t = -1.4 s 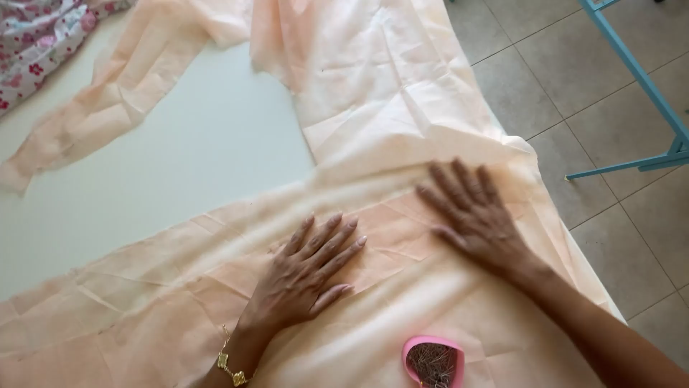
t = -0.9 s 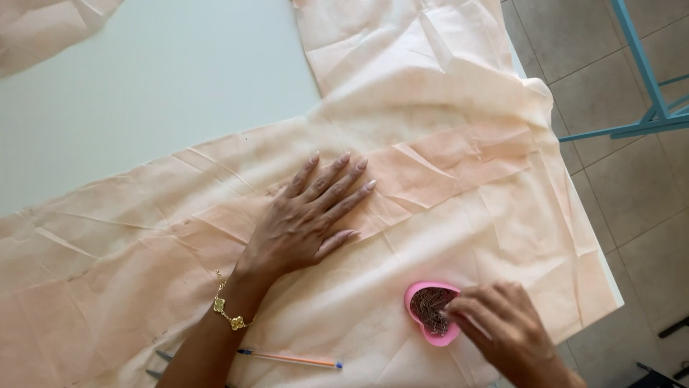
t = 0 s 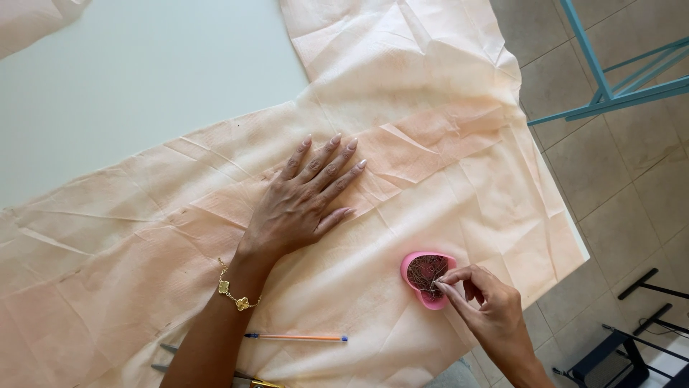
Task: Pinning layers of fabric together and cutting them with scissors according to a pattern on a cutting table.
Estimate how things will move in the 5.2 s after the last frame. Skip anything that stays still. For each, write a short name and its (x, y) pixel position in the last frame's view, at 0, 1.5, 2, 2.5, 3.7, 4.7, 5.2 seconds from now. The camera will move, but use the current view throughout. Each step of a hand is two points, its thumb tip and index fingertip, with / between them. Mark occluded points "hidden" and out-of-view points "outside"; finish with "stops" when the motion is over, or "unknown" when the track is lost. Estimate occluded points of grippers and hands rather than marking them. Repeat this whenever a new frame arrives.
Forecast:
thin metal straight pin: (434, 283) (427, 159) (366, 138) (357, 137) stops
left hand: (355, 210)/(364, 161) (356, 205)/(362, 154) (357, 201)/(361, 149) (355, 194)/(347, 143) (357, 196)/(362, 156) (343, 205)/(390, 186) (344, 203)/(388, 189)
right hand: (440, 290)/(445, 286) (435, 157)/(442, 154) (376, 128)/(378, 130) (367, 124)/(368, 127) (434, 167)/(424, 127) (426, 285)/(436, 266) (438, 281)/(442, 273)

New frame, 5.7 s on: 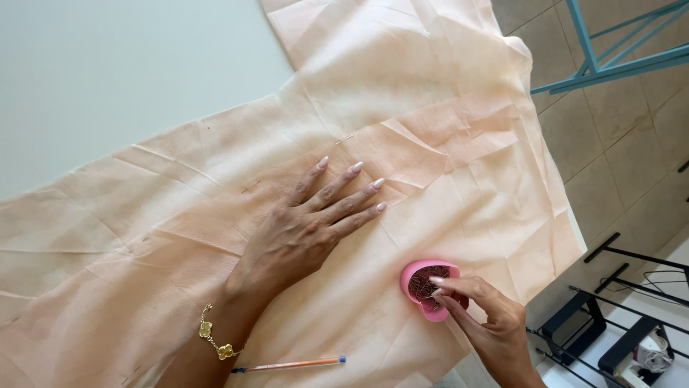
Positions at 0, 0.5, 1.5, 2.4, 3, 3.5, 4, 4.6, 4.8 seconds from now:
thin metal straight pin: (433, 289) (452, 245) (395, 193) (384, 197) (387, 199) hidden hidden hidden hidden
left hand: (332, 222)/(385, 202) (342, 224)/(385, 204) (342, 220)/(381, 195) (346, 218)/(375, 205) (345, 218)/(374, 208) (420, 179)/(450, 161) (430, 136)/(462, 128) stops
right hand: (439, 302)/(438, 283) (461, 254)/(460, 243) (412, 197)/(407, 196) (399, 197)/(393, 194) (463, 159)/(458, 113) (479, 143)/(467, 103) (445, 291)/(453, 277) (436, 292)/(438, 291) (447, 297)/(446, 290)

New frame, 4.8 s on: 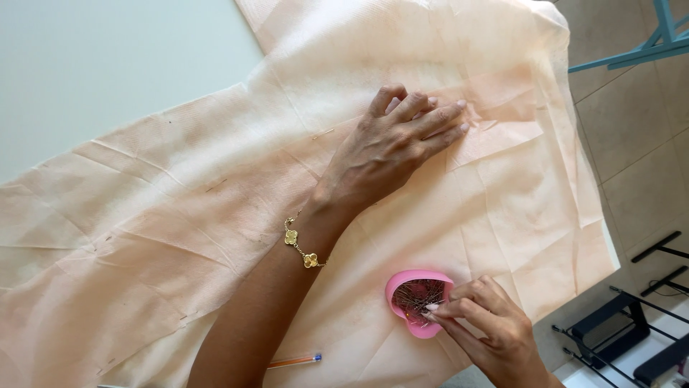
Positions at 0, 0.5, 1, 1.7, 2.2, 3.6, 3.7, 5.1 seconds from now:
thin metal straight pin: (425, 313) (442, 229) (460, 137) (453, 136) (456, 91) hidden hidden hidden
left hand: (427, 132)/(463, 126) (439, 139)/(462, 129) (447, 141)/(465, 108) (452, 111)/(441, 118) (447, 112)/(447, 118) (457, 122)/(462, 109) (448, 123)/(463, 109) (457, 172)/(473, 118)

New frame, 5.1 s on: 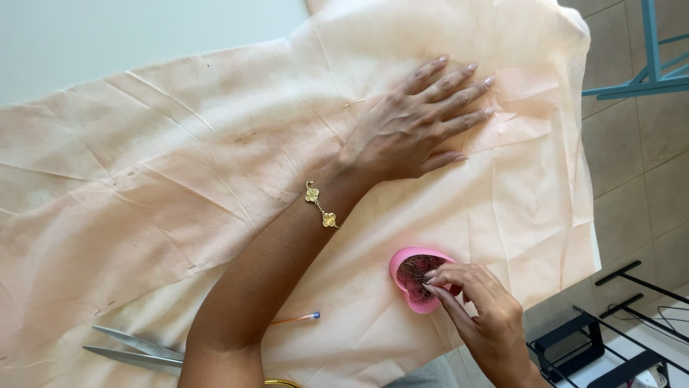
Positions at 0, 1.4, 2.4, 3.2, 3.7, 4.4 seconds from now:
thin metal straight pin: (424, 282) (487, 129) (502, 123) (509, 121) hidden hidden
left hand: (470, 159)/(492, 110) (477, 143)/(502, 93) (497, 151)/(468, 130) (499, 148)/(485, 127) (464, 137)/(501, 125) (466, 138)/(495, 129)
right hand: (432, 289)/(436, 286) (500, 135)/(497, 130) (512, 138)/(516, 143) (533, 129)/(550, 119) (470, 268)/(465, 259) (425, 281)/(429, 275)

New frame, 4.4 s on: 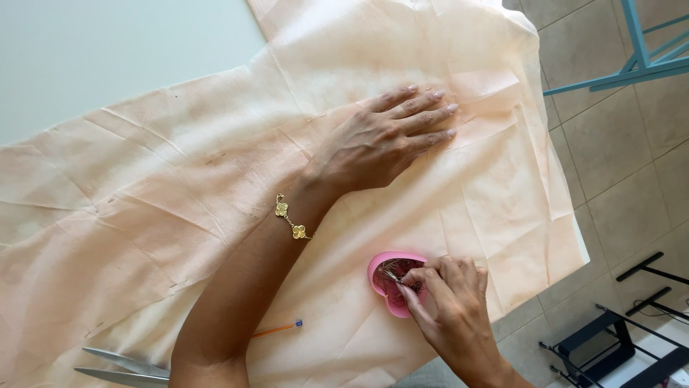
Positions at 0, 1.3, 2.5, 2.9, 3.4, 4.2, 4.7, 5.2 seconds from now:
thin metal straight pin: (396, 279) (577, 175) (564, 42) (553, 25) (529, 38) (552, 51) stops
left hand: (427, 145)/(454, 133) (444, 124)/(480, 108) (472, 85)/(494, 76) (465, 90)/(493, 76) (469, 87)/(494, 70) (467, 102)/(506, 75) (476, 145)/(510, 114) (472, 171)/(520, 125)
right hand: (403, 287)/(406, 281) (514, 205)/(517, 202) (498, 111)/(506, 104) (502, 100)/(514, 88) (490, 107)/(501, 124) (511, 130)/(523, 127) (515, 130)/(528, 122) (401, 285)/(404, 267)

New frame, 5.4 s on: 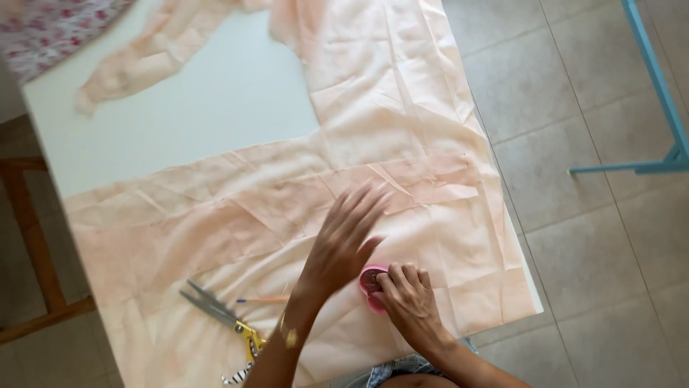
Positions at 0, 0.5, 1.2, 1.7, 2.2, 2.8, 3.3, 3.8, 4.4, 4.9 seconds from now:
thin metal straight pin: hidden (370, 287) (384, 320) (440, 301) (444, 172) (464, 187) stops
left hand: (384, 238)/(388, 205) outside/(300, 369) (385, 336)/(381, 336) (440, 308)/(435, 310) (472, 211)/(443, 176) (486, 226)/(468, 190) (486, 226)/(469, 189) (486, 219)/(471, 186) (484, 217)/(474, 184) (484, 219)/(475, 189)
right hand: (374, 291)/(385, 284) (373, 293)/(381, 288) (388, 333)/(385, 327) (446, 300)/(447, 302) (454, 179)/(450, 181) (472, 174)/(471, 182) (470, 177)/(464, 179) (466, 180)/(464, 180) (485, 175)/(471, 176) (494, 168)/(475, 165)

